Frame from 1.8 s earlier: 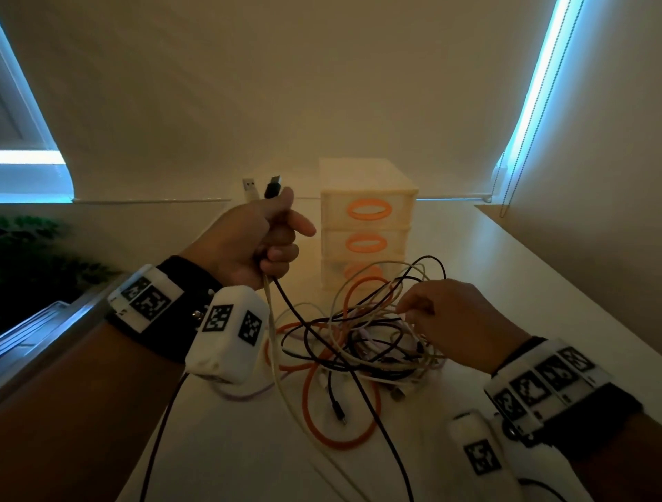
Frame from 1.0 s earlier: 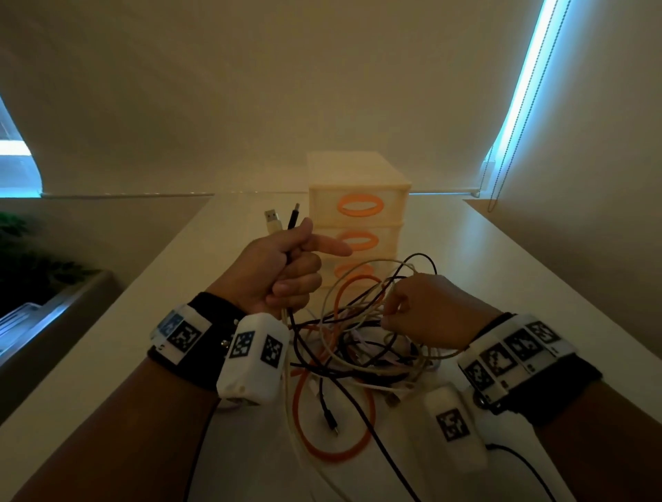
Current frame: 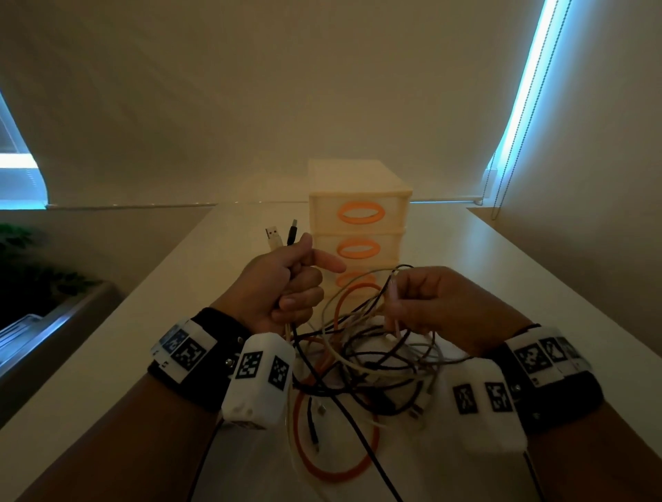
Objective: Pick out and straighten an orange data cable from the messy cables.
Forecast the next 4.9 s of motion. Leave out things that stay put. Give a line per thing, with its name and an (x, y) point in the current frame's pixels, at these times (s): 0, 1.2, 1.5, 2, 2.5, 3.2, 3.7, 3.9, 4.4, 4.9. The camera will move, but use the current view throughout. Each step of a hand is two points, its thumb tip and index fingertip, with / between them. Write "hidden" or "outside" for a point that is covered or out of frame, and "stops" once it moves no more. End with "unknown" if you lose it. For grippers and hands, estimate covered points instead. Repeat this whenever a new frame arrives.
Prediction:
bunch of black and white USB cables: (291, 326) (292, 327) (292, 329) (293, 328) (293, 328) (292, 326) (294, 328) (294, 328) (304, 326) (309, 327)
beige cable with white USB plug: (419, 407) (419, 407) (431, 391) (438, 383) (435, 382) (431, 382) (431, 382) (428, 383) (375, 232) (323, 227)
tangle of orange, black and white cables: (367, 354) (367, 358) (365, 352) (365, 352) (362, 349) (362, 351) (364, 352) (364, 352) (364, 342) (350, 347)
left hand: (310, 236)/(340, 267) (311, 239)/(332, 271) (312, 240)/(332, 273) (313, 241)/(332, 274) (309, 239)/(329, 271) (306, 240)/(327, 270) (311, 243)/(329, 274) (310, 242)/(330, 273) (316, 230)/(347, 258) (320, 234)/(324, 268)
right hand: (385, 313)/(388, 312) (417, 348)/(411, 351) (428, 366)/(422, 360) (439, 377)/(422, 368) (427, 363)/(422, 356) (434, 369)/(437, 355) (438, 371)/(407, 365) (427, 376)/(418, 366) (387, 249)/(387, 247) (327, 253)/(336, 244)

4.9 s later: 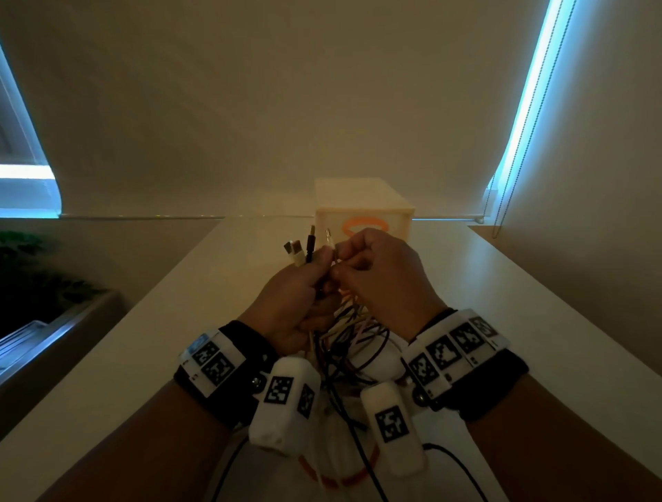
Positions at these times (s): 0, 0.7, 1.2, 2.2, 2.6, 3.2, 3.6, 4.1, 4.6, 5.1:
bunch of black and white USB cables: (314, 337) (326, 346) (319, 333) (308, 323) (311, 323) (308, 330) (319, 328) (307, 312) (298, 318) (306, 316)
beige cable with white USB plug: (330, 241) (347, 257) (312, 252) (279, 235) (289, 230) (327, 234) (331, 242) (285, 224) (313, 223) (293, 226)
tangle of orange, black and white cables: (354, 357) (360, 372) stops
left hand: (326, 248)/(330, 280) (342, 265)/(351, 281) (309, 258)/(325, 270) (287, 243)/(297, 249) (300, 240)/(306, 249) (324, 248)/(329, 266) (334, 253)/(336, 275) (293, 229)/(300, 249) (308, 236)/(309, 259) (300, 232)/(305, 256)
right hand: (333, 266)/(342, 257) (350, 281)/(363, 276) (357, 302)/(356, 323) (364, 310)/(366, 337) (369, 301)/(367, 325) (404, 257)/(407, 280) (349, 255)/(350, 272) (336, 300)/(347, 320) (387, 274)/(393, 294) (310, 277)/(319, 296)

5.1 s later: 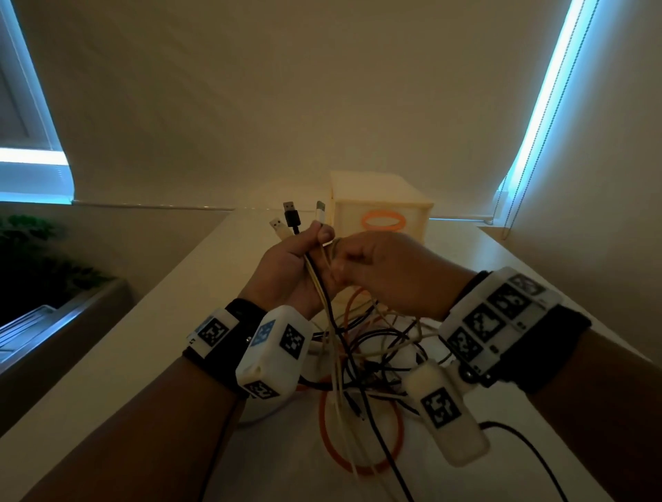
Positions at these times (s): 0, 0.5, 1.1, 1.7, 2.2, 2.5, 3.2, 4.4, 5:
bunch of black and white USB cables: (327, 303) (324, 308) (323, 311) (313, 296) (306, 291) (309, 291) (294, 293) (293, 287) (319, 302)
beige cable with white USB plug: (321, 212) (325, 213) (349, 230) (294, 201) (301, 193) (302, 195) (310, 193) (285, 178) (351, 224)
left hand: (323, 221)/(330, 244) (322, 224)/(327, 245) (344, 239)/(342, 262) (301, 213)/(301, 228) (304, 208)/(307, 222) (301, 210)/(311, 228) (314, 211)/(321, 228) (293, 198)/(301, 207) (344, 236)/(346, 260)
right hand: (333, 265)/(343, 283) (375, 289)/(381, 309) (367, 209)/(383, 238) (368, 284)/(381, 313) (380, 263)/(387, 286) (385, 271)/(397, 292) (413, 235)/(411, 257) (425, 256)/(405, 235) (385, 224)/(390, 240)

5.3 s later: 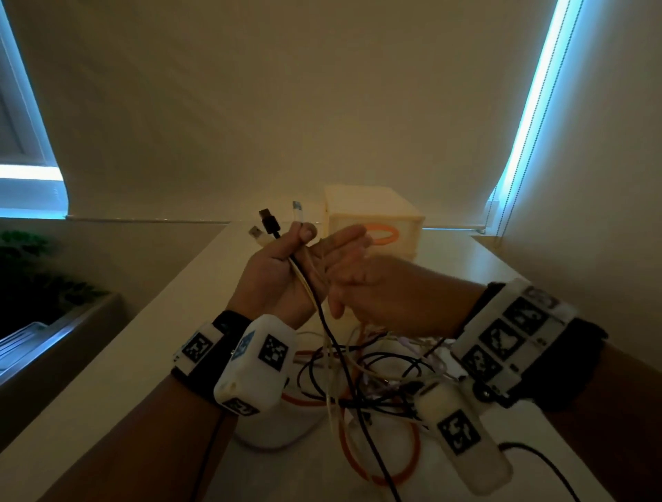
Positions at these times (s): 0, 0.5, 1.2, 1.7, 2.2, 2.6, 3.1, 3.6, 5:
bunch of black and white USB cables: (316, 305) (310, 306) (313, 303) (328, 317) (318, 304) (306, 308) (316, 302) (310, 301) (298, 297)
beige cable with white USB plug: (298, 212) (314, 211) (298, 211) (348, 235) (303, 216) (309, 212) (304, 210) (308, 207) (291, 211)
left hand: (304, 222)/(312, 244) (320, 228)/(332, 247) (307, 224)/(317, 244) (344, 246)/(346, 269) (307, 227)/(314, 248) (312, 230)/(314, 244) (309, 222)/(317, 244) (309, 224)/(321, 240) (291, 220)/(299, 237)
right hand: (339, 287)/(328, 306) (387, 249)/(392, 272) (357, 299)/(368, 328) (391, 244)/(393, 262) (356, 303)/(361, 329) (383, 286)/(386, 309) (350, 272)/(348, 297) (374, 286)/(378, 304) unknown

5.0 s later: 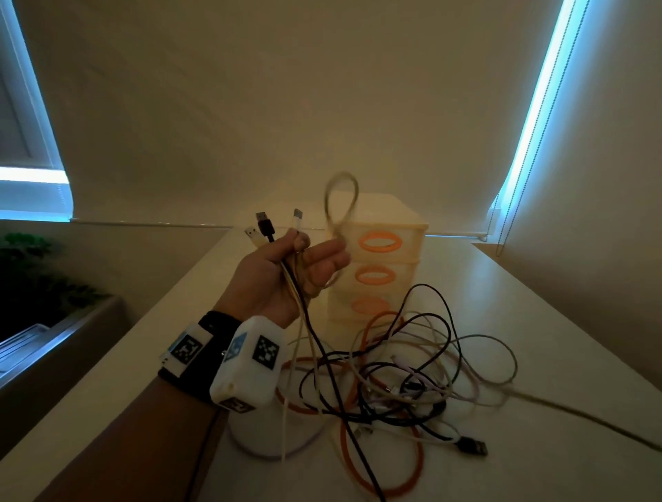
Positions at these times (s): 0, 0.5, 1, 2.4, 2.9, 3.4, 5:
bunch of black and white USB cables: (302, 304) (310, 321) (322, 310) (295, 302) (314, 305) hidden hidden
beige cable with white USB plug: (297, 219) (345, 245) (319, 225) (266, 212) (302, 208) hidden hidden
left hand: (296, 227)/(304, 245) (333, 251)/(332, 279) (321, 238)/(329, 258) (273, 218)/(285, 231) (311, 220)/(321, 243) unknown

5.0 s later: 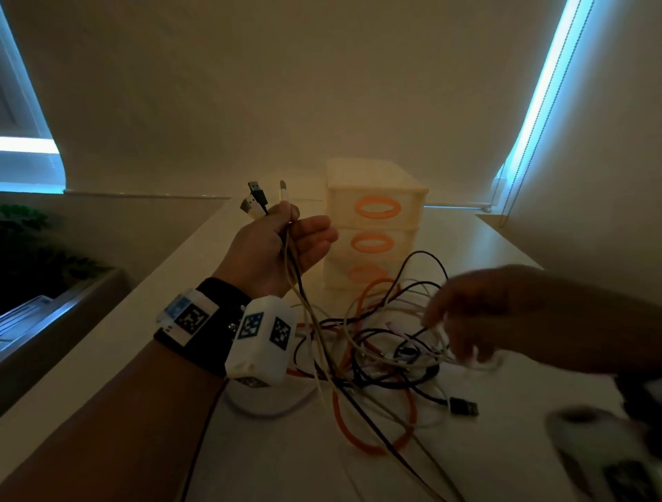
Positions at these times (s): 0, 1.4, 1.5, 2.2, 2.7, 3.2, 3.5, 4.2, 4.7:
tangle of orange, black and white cables: (381, 349) (383, 350) (383, 350) (379, 339) (380, 342) (378, 341) (379, 336) (381, 336) (386, 326)

